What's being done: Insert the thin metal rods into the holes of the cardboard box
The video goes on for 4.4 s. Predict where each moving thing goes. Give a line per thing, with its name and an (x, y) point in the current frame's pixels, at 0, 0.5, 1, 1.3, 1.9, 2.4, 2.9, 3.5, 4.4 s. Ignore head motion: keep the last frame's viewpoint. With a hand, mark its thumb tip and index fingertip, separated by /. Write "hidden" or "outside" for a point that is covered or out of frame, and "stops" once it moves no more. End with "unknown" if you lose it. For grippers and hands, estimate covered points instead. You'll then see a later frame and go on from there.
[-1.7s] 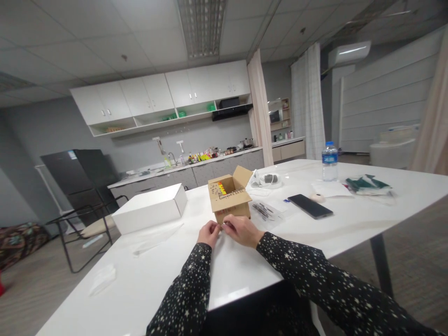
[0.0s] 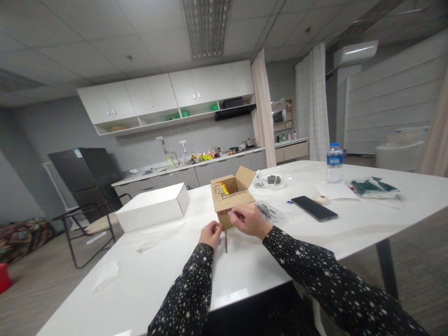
right hand: (231, 213)/(235, 221) (222, 193)/(221, 192) (220, 197)/(221, 200) (220, 197)/(221, 199) (223, 196)/(223, 199) (220, 191)/(220, 193) (221, 192)/(218, 186) stops

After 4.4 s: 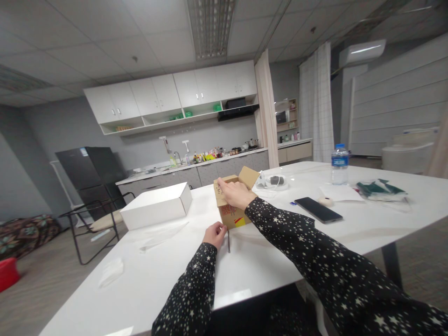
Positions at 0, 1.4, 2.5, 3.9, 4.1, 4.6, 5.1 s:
thin dark metal rod: (221, 189) (222, 190) (228, 197) (233, 241) stops
right hand: (229, 193)/(220, 184) (223, 184)/(221, 180) (219, 183)/(223, 185) (239, 250)/(235, 253) (239, 251)/(235, 253) (236, 248)/(234, 247) (235, 253)/(231, 250)

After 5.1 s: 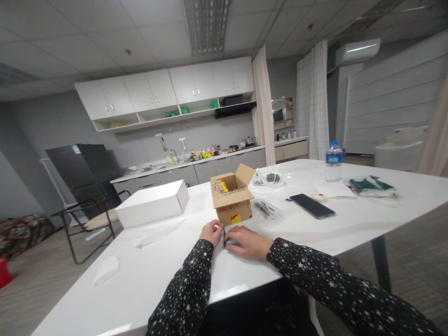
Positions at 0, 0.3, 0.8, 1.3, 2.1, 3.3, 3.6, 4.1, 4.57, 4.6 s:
thin dark metal rod: hidden hidden hidden hidden hidden hidden (216, 193) (218, 189) (220, 226) (221, 230)
right hand: (229, 248)/(225, 245) (228, 240)/(226, 239) (223, 204)/(223, 206) (226, 192)/(225, 195) (221, 196)/(218, 194) (219, 194)/(217, 192) (221, 196)/(218, 193) (216, 180)/(215, 182) (221, 218)/(219, 219) (222, 223)/(221, 224)

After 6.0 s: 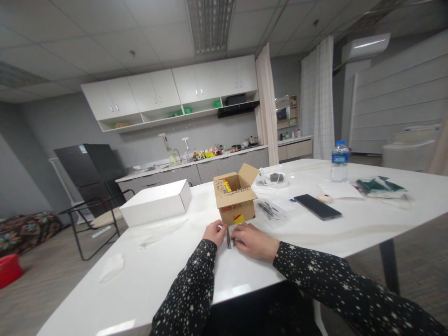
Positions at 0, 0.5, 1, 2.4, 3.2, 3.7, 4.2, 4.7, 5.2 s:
right hand: (237, 242)/(232, 243) (236, 245)/(231, 244) (236, 244)/(230, 244) (237, 244)/(227, 245) (231, 215)/(232, 215) (230, 192)/(229, 193) (230, 193)/(230, 196) (229, 194)/(227, 193) (228, 194)/(226, 192)

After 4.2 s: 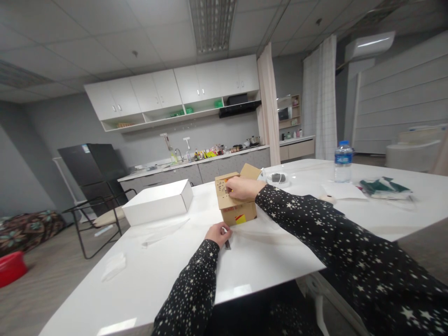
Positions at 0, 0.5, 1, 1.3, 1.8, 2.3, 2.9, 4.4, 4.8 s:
thin dark metal rod: hidden hidden hidden hidden hidden (224, 188) (226, 198) (232, 243) (231, 243)
right hand: (233, 193)/(232, 196) (231, 194)/(230, 193) (230, 194)/(228, 192) (229, 192)/(227, 192) (231, 195)/(229, 196) (225, 184)/(224, 186) (227, 187)/(223, 187) (240, 248)/(234, 249) (238, 252)/(232, 247)

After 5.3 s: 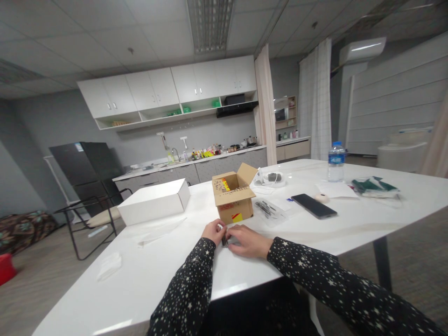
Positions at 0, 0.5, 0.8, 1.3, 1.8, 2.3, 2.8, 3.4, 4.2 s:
right hand: (231, 246)/(227, 243) (230, 245)/(227, 244) (230, 245)/(227, 244) (229, 231)/(228, 231) (228, 199)/(225, 199) (224, 198)/(222, 197) (226, 198)/(225, 198) (228, 199)/(227, 201) (226, 193)/(224, 196)

